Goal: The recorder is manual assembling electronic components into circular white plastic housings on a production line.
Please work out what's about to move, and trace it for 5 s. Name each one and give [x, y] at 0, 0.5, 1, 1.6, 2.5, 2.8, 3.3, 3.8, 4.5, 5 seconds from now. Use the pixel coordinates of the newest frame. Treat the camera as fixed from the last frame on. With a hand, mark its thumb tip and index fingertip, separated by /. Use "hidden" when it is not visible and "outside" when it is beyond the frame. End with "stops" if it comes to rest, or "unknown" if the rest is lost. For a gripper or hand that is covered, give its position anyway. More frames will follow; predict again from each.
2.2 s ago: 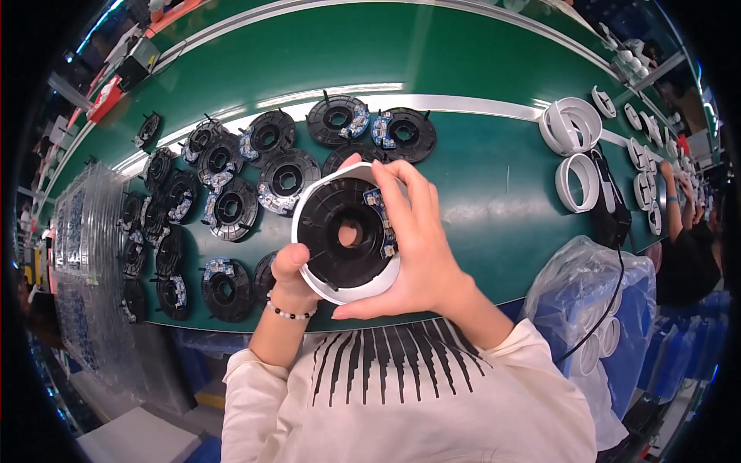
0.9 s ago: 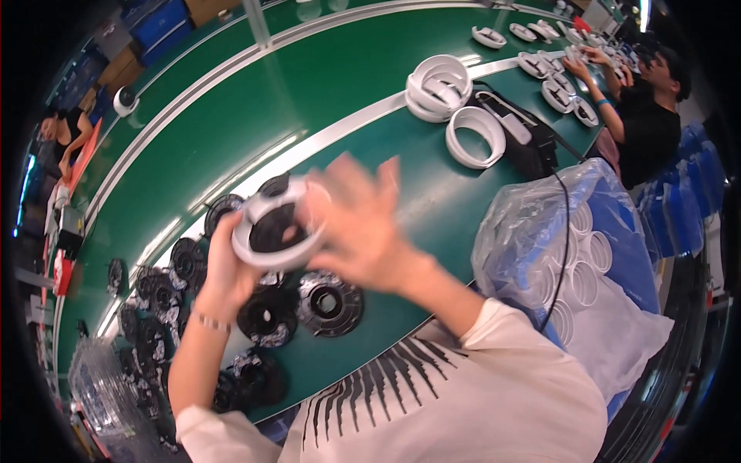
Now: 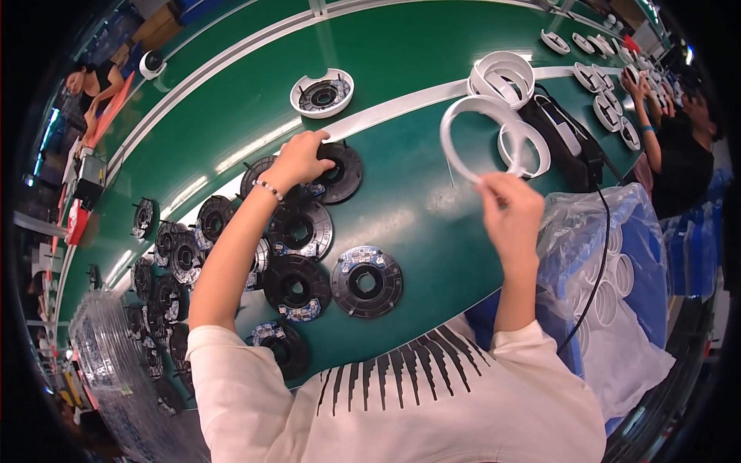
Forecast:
white circular housing: [483, 140] [429, 201] [432, 199] [346, 198] [330, 212] [340, 204] [329, 215] [389, 168] [311, 99] [334, 87]
black disc with circuit board: [332, 172] [305, 159] [290, 154] [328, 212] [321, 216] [327, 224] [332, 223] [390, 177] [308, 99] [333, 89]
white circular housing: [524, 149] [524, 149] [524, 149] [524, 149] [524, 149] [524, 149] [524, 149] [524, 149] [520, 149] [428, 180]
black disc with circuit board: [144, 216] [144, 216] [144, 216] [144, 216] [144, 216] [144, 216] [144, 216] [144, 216] [144, 216] [198, 143]
left hand: [331, 160]/[326, 137] [298, 165]/[298, 151] [286, 167]/[282, 144] [268, 158]/[347, 159] [268, 159]/[331, 139] [277, 152]/[341, 137] [254, 157]/[331, 136] [317, 138]/[354, 116] [295, 91]/[302, 98] [233, 140]/[220, 130]
right hand: [481, 182]/[488, 178] [439, 194]/[459, 196] [414, 230]/[456, 165] [343, 251]/[385, 129] [349, 262]/[343, 120] [365, 253]/[350, 93] [341, 249]/[351, 113] [336, 209]/[409, 110] [502, 163]/[504, 155] [461, 206]/[465, 191]

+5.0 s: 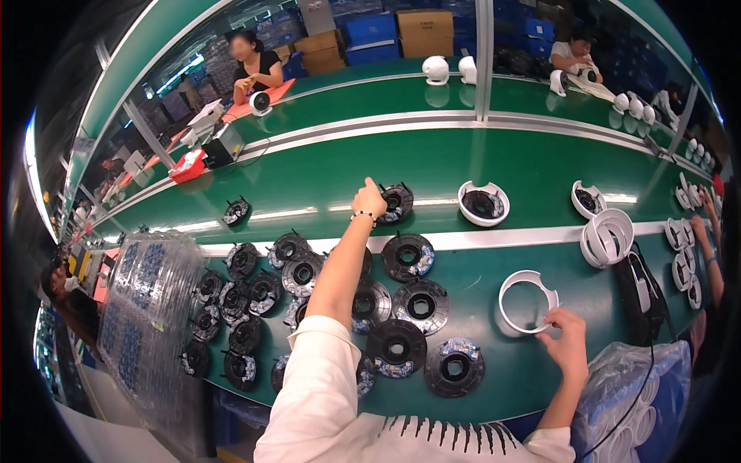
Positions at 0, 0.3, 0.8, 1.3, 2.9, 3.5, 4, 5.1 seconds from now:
white circular housing: [528, 303] [526, 302] [523, 314] [521, 311] [465, 314] [480, 298] [486, 217] [566, 204]
black disc with circuit board: [394, 204] [398, 205] [499, 307] [515, 310] [474, 330] [489, 307] [496, 222] [565, 205]
white circular housing: [610, 234] [610, 234] [610, 234] [610, 234] [610, 234] [610, 234] [607, 230] [517, 287]
left hand: [378, 200]/[369, 185] [380, 190]/[376, 181] [402, 204]/[394, 182] [441, 236]/[424, 188] [399, 244]/[444, 242] [439, 261]/[468, 253] [445, 185]/[460, 194] [400, 249]/[387, 227]
right hand: [544, 331]/[552, 320] [532, 317]/[552, 304] [509, 343]/[527, 310] [501, 329]/[547, 282] [420, 333]/[489, 247] [428, 319]/[500, 249] [624, 197]/[633, 192] [492, 298]/[502, 307]

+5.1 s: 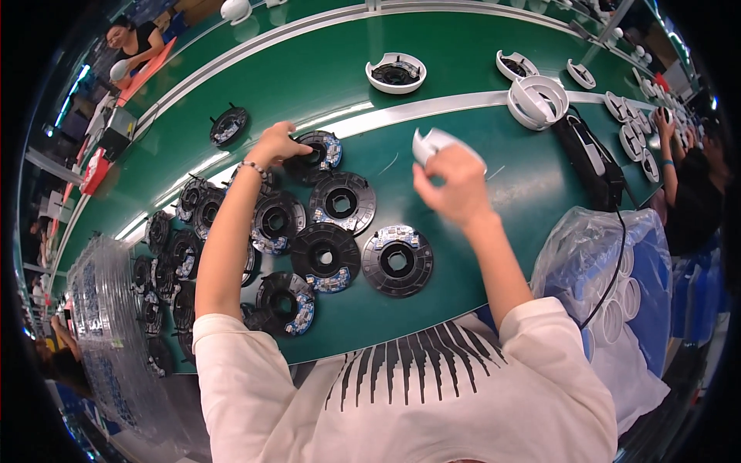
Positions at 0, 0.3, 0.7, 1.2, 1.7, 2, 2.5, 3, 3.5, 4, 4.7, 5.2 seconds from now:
white circular housing: [448, 156] [462, 171] [457, 175] [407, 120] [398, 135] [404, 141] [414, 129] [441, 84] [427, 63] [450, 59] stops
black disc with circuit board: [313, 156] [321, 139] [343, 113] [381, 116] [396, 139] [410, 145] [421, 130] [446, 85] [424, 61] [450, 59] stops
white circular housing: [540, 100] [540, 100] [540, 100] [540, 100] [540, 100] [540, 100] [540, 100] [540, 100] [544, 112] [541, 103] [464, 183] [433, 153]
black disc with circuit board: [229, 126] [229, 126] [229, 126] [229, 126] [229, 126] [229, 126] [229, 126] [229, 126] [229, 126] [355, 77] [371, 113] [411, 155]
left hand: [309, 151]/[292, 133] [311, 128]/[308, 122] [323, 95]/[330, 90] [348, 104]/[361, 97] [328, 101]/[377, 106] [329, 108]/[378, 109] [330, 114]/[373, 102] [371, 79]/[385, 80] [407, 66]/[400, 64] [344, 78]/[336, 67] [333, 115]/[339, 105] [376, 168]/[374, 147]
right hand: [420, 169]/[435, 178] [440, 202]/[458, 210] [448, 215]/[451, 142] [376, 144]/[420, 95] [365, 189]/[411, 82] [365, 206]/[400, 92] [340, 178]/[415, 97] [430, 78]/[463, 57] [562, 99]/[563, 95] [532, 58]/[533, 60] [456, 221]/[477, 158] [426, 192]/[466, 135]

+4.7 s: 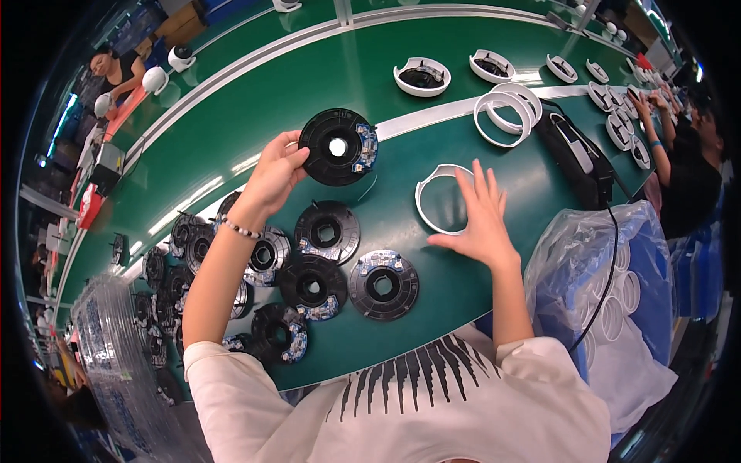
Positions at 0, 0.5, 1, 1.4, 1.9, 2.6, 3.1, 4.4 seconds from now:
white circular housing: [447, 199] [409, 177] [322, 269] [322, 284] [308, 278] [328, 269] [338, 222] [353, 110]
black disc with circuit board: [338, 147] [382, 187] [316, 276] [320, 288] [299, 286] [300, 294] [340, 225] [353, 107]
white circular housing: [502, 118] [502, 118] [502, 118] [502, 118] [502, 118] [502, 118] [502, 118] [475, 247]
left hand: [306, 146]/[313, 133] [353, 196]/[350, 174] [263, 235]/[313, 225] [274, 256]/[314, 235] [285, 294]/[308, 241] [317, 260]/[334, 211] [294, 192]/[324, 184] [389, 274]/[418, 250]
right hand: [441, 239]/[457, 173] [402, 220]/[443, 153] [336, 329]/[364, 196] [339, 337]/[313, 229] [309, 328]/[324, 221] [340, 311]/[336, 199] [343, 287]/[362, 185] [479, 225]/[496, 231]

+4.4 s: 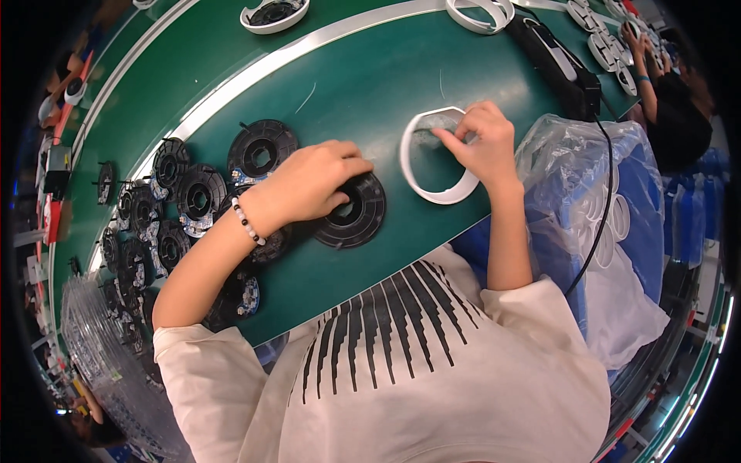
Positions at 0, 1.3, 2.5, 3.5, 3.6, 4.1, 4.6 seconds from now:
white circular housing: [442, 155] [314, 180] [292, 219] [256, 207] [262, 201] [238, 26] outside
black disc with circuit board: [345, 208] [276, 193] [270, 223] [258, 208] [266, 202] [238, 24] outside
white circular housing: [478, 10] [478, 10] [478, 10] [478, 10] [478, 10] [486, 1] [497, 3]
left hand: [340, 196]/[370, 163] [259, 232]/[263, 179] [241, 227]/[269, 165] [234, 246]/[246, 158] [234, 247]/[255, 157] [201, 52]/[222, 48] [228, 10]/[221, 15]
right hand: [445, 130]/[466, 136] [333, 258]/[361, 103] [328, 290]/[293, 157] [280, 272]/[291, 128] [282, 270]/[305, 123] [466, 5]/outside [479, 3]/[497, 11]

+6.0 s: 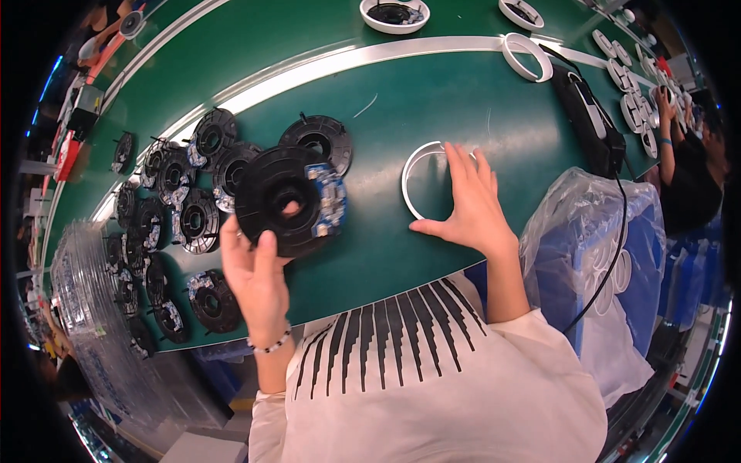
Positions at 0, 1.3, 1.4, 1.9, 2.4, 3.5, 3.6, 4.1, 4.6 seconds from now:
white circular housing: [441, 183] [347, 245] [347, 245] [347, 232] [356, 212] [312, 2] outside stops
black disc with circuit board: [291, 203] [343, 240] [347, 244] [344, 226] [353, 206] [310, 4] outside stops
white circular housing: [527, 57] [527, 57] [527, 57] [527, 57] [527, 57] [523, 63] [527, 62] [436, 131] [423, 132]
black disc with circuit board: [123, 152] [123, 152] [123, 152] [123, 152] [123, 152] [123, 152] [123, 152] [166, 88] [56, 191]
left hand: [267, 232]/[249, 204] [260, 199]/[333, 179] [252, 207]/[332, 185] [282, 222]/[326, 177] [309, 187]/[337, 140] [291, 18]/[294, 23] [254, 23]/[249, 26] [199, 82]/[195, 79] [181, 159]/[174, 132]
right hand: [428, 226]/[453, 145] [375, 289]/[353, 168] [381, 292]/[344, 174] [377, 281]/[351, 164] [354, 275]/[392, 150] [520, 65]/[527, 76] [540, 67]/[544, 95] [452, 129]/[471, 126] [408, 167]/[450, 91]

